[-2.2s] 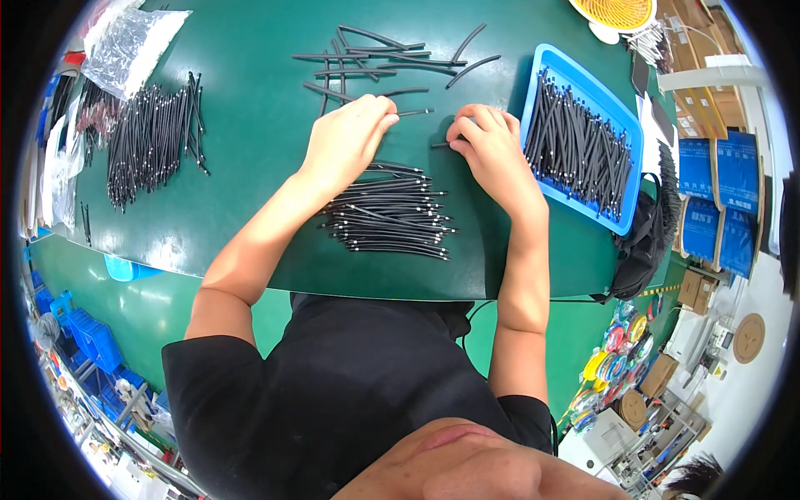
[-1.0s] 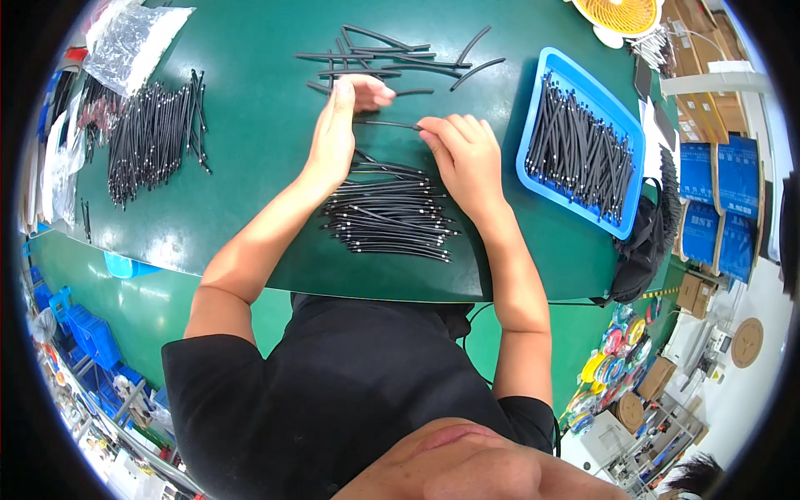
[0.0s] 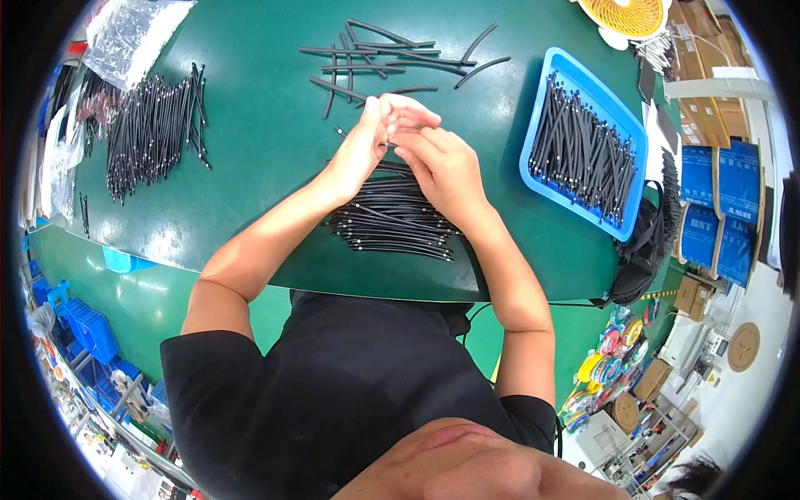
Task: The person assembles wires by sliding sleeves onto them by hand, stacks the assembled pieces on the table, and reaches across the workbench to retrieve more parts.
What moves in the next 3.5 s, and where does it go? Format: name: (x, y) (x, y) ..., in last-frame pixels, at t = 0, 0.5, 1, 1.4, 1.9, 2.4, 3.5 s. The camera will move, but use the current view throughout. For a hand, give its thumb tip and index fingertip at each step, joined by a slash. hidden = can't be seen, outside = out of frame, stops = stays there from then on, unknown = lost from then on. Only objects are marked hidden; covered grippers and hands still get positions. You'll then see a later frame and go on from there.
thin black wire with metal terminals: (428, 145) (574, 128) (508, 128) (506, 130) hidden hidden hidden
black tube sleeve: (436, 149) (574, 128) (508, 128) (506, 130) hidden hidden hidden
black tube sleeve: (480, 67) (480, 67) (480, 67) (480, 67) (480, 67) (481, 69) (469, 121)
left hand: (369, 92)/(427, 112) (424, 174)/(420, 161) (427, 179)/(422, 164) unknown
right hand: (401, 151)/(400, 141) (594, 118)/(579, 102) (529, 113)/(506, 116) (530, 115)/(507, 120) (571, 116)/(557, 107) (463, 102)/(461, 78) (429, 121)/(431, 114)

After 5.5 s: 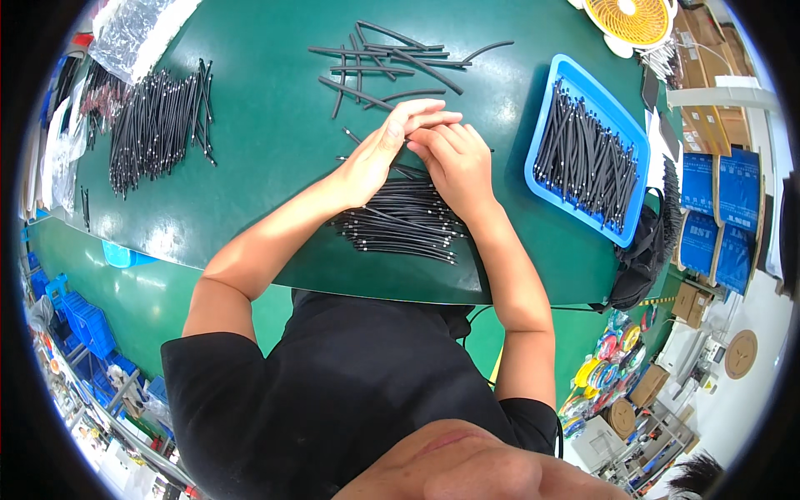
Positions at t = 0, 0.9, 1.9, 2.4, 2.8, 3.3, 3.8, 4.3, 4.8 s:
thin black wire with metal terminals: hidden (382, 133) (376, 125) (364, 119) (365, 120) (370, 121) (382, 123) (425, 131) (442, 140)
black tube sleeve: (430, 70) (445, 98) (478, 134) (489, 128) (489, 131) (489, 141) (489, 141) (481, 141) (478, 142)
left hand: (393, 119)/(442, 100) (416, 132)/(411, 124) (410, 119)/(404, 117) (398, 119)/(395, 114) (400, 125)/(396, 120) (397, 125)/(394, 121) (395, 132)/(402, 121) (400, 131)/(417, 104) (407, 150)/(430, 102)
right hand: (410, 145)/(416, 138) (445, 110)/(445, 81) (428, 138)/(432, 112) (431, 131)/(430, 114) (430, 134)/(429, 119) (426, 136)/(428, 126) (421, 137)/(424, 129) stops

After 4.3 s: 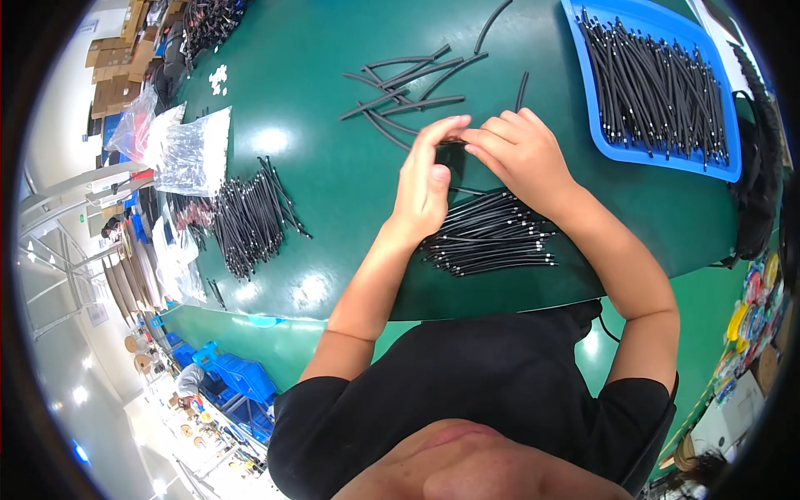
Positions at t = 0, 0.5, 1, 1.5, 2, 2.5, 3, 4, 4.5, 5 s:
thin black wire with metal terminals: (472, 141) (491, 144) (612, 65) (579, 109) (572, 111) hidden hidden hidden hidden hidden
black tube sleeve: (508, 144) (504, 146) (612, 65) (579, 109) (572, 111) hidden hidden hidden hidden hidden
thin black wire with metal terminals: hidden hidden hidden hidden hidden (440, 184) (422, 153) stops
black tube sleeve: (519, 107) (519, 107) (519, 107) (519, 107) (519, 107) (519, 107) (507, 120) (523, 133) (522, 139) (521, 141)
left hand: (437, 161)/(453, 118) (450, 179)/(460, 113) (465, 192)/(477, 183) (465, 190)/(476, 183) (462, 189)/(475, 182) (471, 185)/(476, 180) (440, 139)/(439, 128) (454, 143)/(451, 138) stops
right hand: (473, 151)/(470, 139) (474, 151)/(466, 137) (591, 53)/(589, 32) (560, 83)/(548, 67) (555, 85)/(544, 72) (607, 53)/(610, 14) (505, 130)/(490, 120) (484, 140)/(482, 129) (482, 143)/(490, 138) (480, 145)/(483, 139)

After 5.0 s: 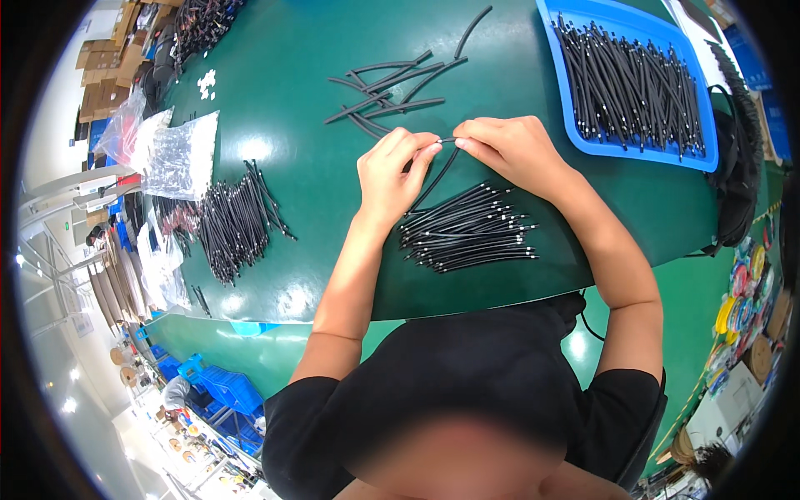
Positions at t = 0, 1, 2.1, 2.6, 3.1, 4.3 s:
thin black wire with metal terminals: (408, 155) (423, 135) (482, 134) (490, 133) hidden hidden
thin black wire with metal terminals: (438, 179) (438, 179) (438, 179) (438, 179) (441, 170) (392, 146)
black tube sleeve: (469, 29) (469, 29) (469, 29) (469, 29) (469, 29) (463, 107)
left hand: (435, 146)/(431, 139) (368, 123)/(393, 119) (409, 156)/(443, 104) (414, 157)/(450, 106) (449, 161)/(442, 152) (412, 128)/(411, 122)
right hand: (460, 144)/(463, 139) (470, 128)/(473, 122) (456, 152)/(456, 140) (456, 151)/(456, 140) (548, 36)/(544, 8) (437, 119)/(434, 110)

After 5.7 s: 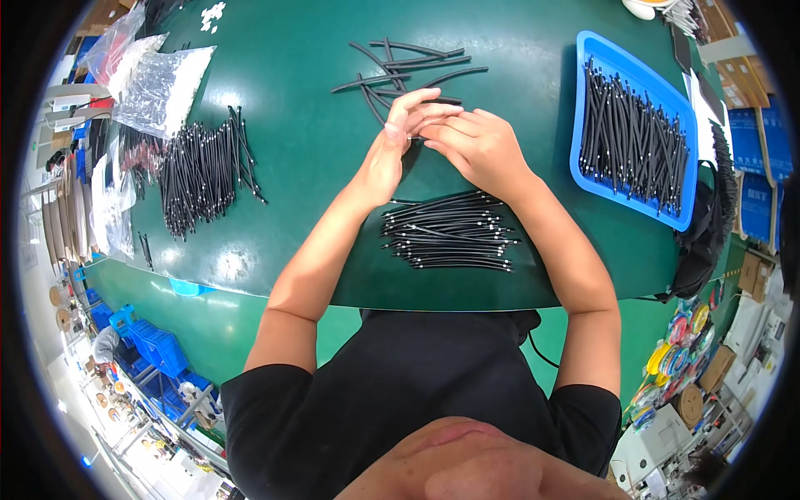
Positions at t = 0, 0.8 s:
thin black wire with metal terminals: (440, 140) (463, 142)
left hand: (384, 124)/(435, 87) (408, 127)/(441, 89)

